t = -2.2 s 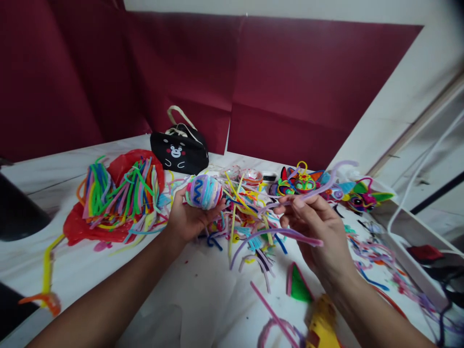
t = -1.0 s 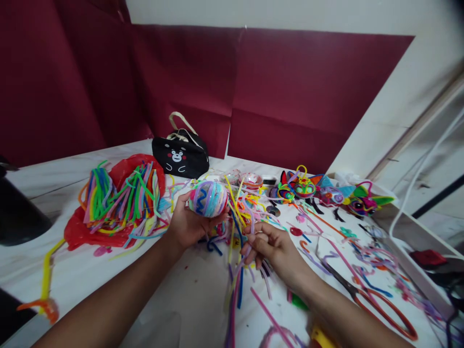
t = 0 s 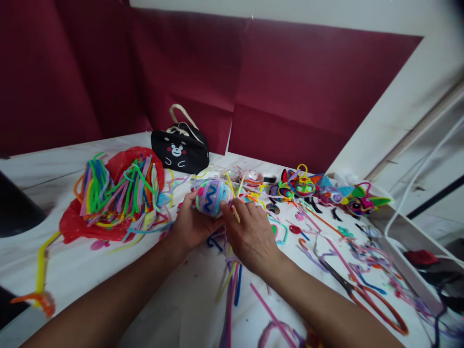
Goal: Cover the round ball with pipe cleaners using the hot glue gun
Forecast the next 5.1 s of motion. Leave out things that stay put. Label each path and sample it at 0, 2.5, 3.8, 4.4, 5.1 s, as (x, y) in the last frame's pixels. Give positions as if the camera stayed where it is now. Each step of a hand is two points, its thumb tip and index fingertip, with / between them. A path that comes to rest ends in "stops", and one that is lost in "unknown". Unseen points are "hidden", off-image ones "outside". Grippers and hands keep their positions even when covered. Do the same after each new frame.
ball wrapped in colorful pipe cleaners: (214, 198) (237, 269) (237, 285) stops
bunch of yellow, blue and pink pipe cleaners: (233, 190) (233, 190) (235, 169) (242, 185) (243, 179)
left hand: (204, 193)/(216, 192) (211, 286)/(254, 254) (207, 323)/(260, 273) stops
right hand: (229, 221)/(220, 202) (268, 197)/(267, 195) (237, 180)/(236, 167) (246, 189)/(249, 180) (248, 184)/(257, 187)

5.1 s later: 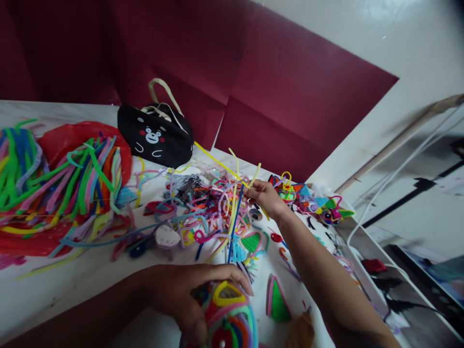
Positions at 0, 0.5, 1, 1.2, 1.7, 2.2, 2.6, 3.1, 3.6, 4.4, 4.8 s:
ball wrapped in colorful pipe cleaners: (221, 319) (221, 319) (221, 325) (221, 327) (223, 324) (229, 312) (230, 297) (228, 282) (219, 241) (217, 237) (221, 247)
bunch of yellow, blue and pink pipe cleaners: (238, 186) (238, 187) (241, 184) (240, 188) (240, 192) (253, 192) stops
long lilac pipe cleaner: hidden hidden hidden hidden (227, 187) (244, 160) (255, 164) (227, 202) (266, 213) (313, 173) (351, 206)
left hand: outside/(244, 299) outside/(244, 302) outside/(245, 304) outside/(246, 309) outside/(248, 292) (208, 329)/(246, 263) (211, 309)/(244, 240) (215, 284)/(233, 223) (217, 226)/(218, 207) (214, 224)/(212, 207) unknown
right hand: (238, 189)/(246, 193) (239, 191)/(245, 191) (251, 186)/(250, 182) (255, 186)/(253, 174) (244, 174)/(244, 179) (275, 161)/(267, 167) (284, 162)/(277, 164) (252, 202)/(244, 209) (294, 215)/(295, 221) (364, 171)/(370, 175) (371, 196)/(383, 203)

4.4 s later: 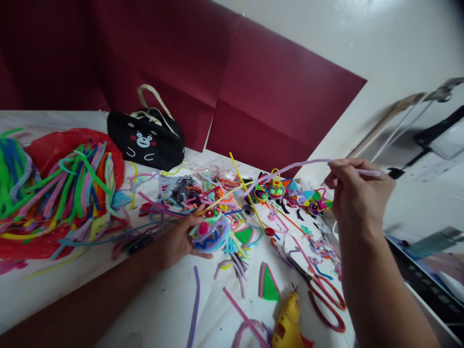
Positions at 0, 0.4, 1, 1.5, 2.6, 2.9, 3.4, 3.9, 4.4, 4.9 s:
ball wrapped in colorful pipe cleaners: (210, 232) (214, 239) (224, 258) (226, 268) (223, 260) (224, 266) (225, 277) (225, 270) (225, 260) (226, 257)
long lilac pipe cleaner: (290, 167) (319, 193) (299, 284) (294, 261) (215, 142) (195, 197) (220, 204) stops
long curved light blue pipe cleaner: hidden hidden hidden hidden hidden hidden (174, 193) (189, 177) (214, 159) (237, 198)
right hand: (329, 163)/(334, 167) (334, 184)/(343, 188) (296, 230)/(298, 231) (266, 206)/(268, 210) (214, 160)/(216, 165) (207, 181)/(211, 182) (180, 198)/(183, 196) (209, 158)/(208, 159) (228, 147)/(228, 143) (244, 193)/(240, 190)

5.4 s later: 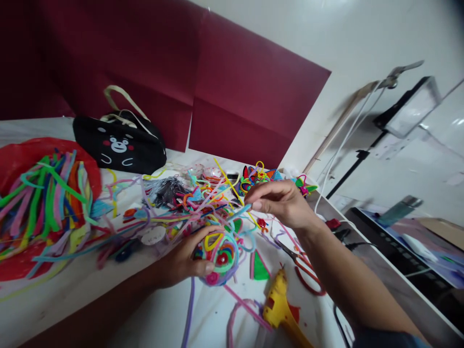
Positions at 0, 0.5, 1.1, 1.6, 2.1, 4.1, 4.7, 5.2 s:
ball wrapped in colorful pipe cleaners: (216, 257) (218, 276) (208, 250) (207, 265) (212, 271) hidden (209, 260) (211, 272)
long curved light blue pipe cleaner: (236, 217) hidden (281, 242) (262, 235) (231, 273) stops
short light blue pipe cleaner: hidden hidden hidden hidden hidden (231, 224) (235, 258) (240, 268)
left hand: (213, 268)/(222, 231) (206, 292)/(229, 240) (194, 242)/(211, 229) (188, 257)/(210, 227) (197, 268)/(221, 237) unknown
right hand: (251, 206)/(249, 202) (309, 172)/(311, 161) (266, 215)/(262, 211) (260, 226)/(255, 227) (235, 220)/(236, 213) (229, 248)/(237, 252) (249, 283)/(253, 288) (259, 290)/(265, 293)

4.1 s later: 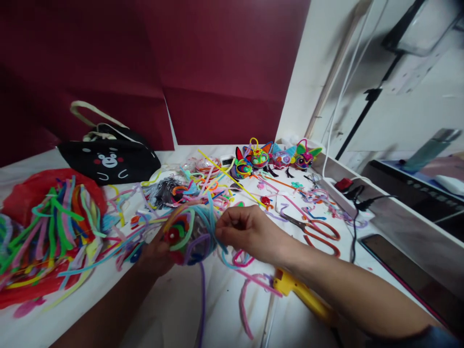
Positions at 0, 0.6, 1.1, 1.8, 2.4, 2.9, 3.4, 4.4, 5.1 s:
ball wrapped in colorful pipe cleaners: hidden (191, 253) (198, 263) (198, 255) hidden hidden (186, 223) (202, 234) (206, 239)
short light blue pipe cleaner: (212, 213) (222, 245) (229, 254) (231, 244) (209, 198) (203, 204) (204, 209) (231, 195) (254, 209)
right hand: (212, 237)/(221, 239) (237, 266)/(239, 270) (247, 271)/(252, 273) (245, 256)/(246, 255) (221, 222)/(218, 205) (219, 213)/(211, 215) (205, 224)/(213, 221) (247, 220)/(245, 219) (298, 226)/(289, 226)

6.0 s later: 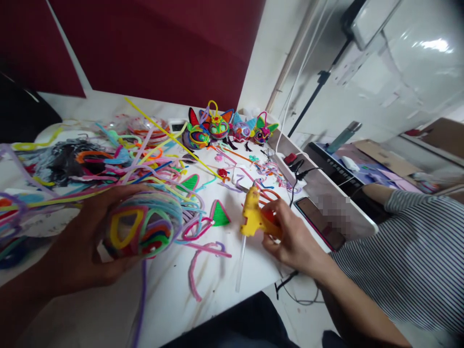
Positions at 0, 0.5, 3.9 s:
yellow hot glue gun: (254, 216) (261, 185) (261, 209)
left hand: (144, 248)/(140, 190) (146, 238)/(145, 192) unknown
right hand: (267, 235)/(261, 216) (261, 209)/(256, 205) (278, 229)/(270, 219)

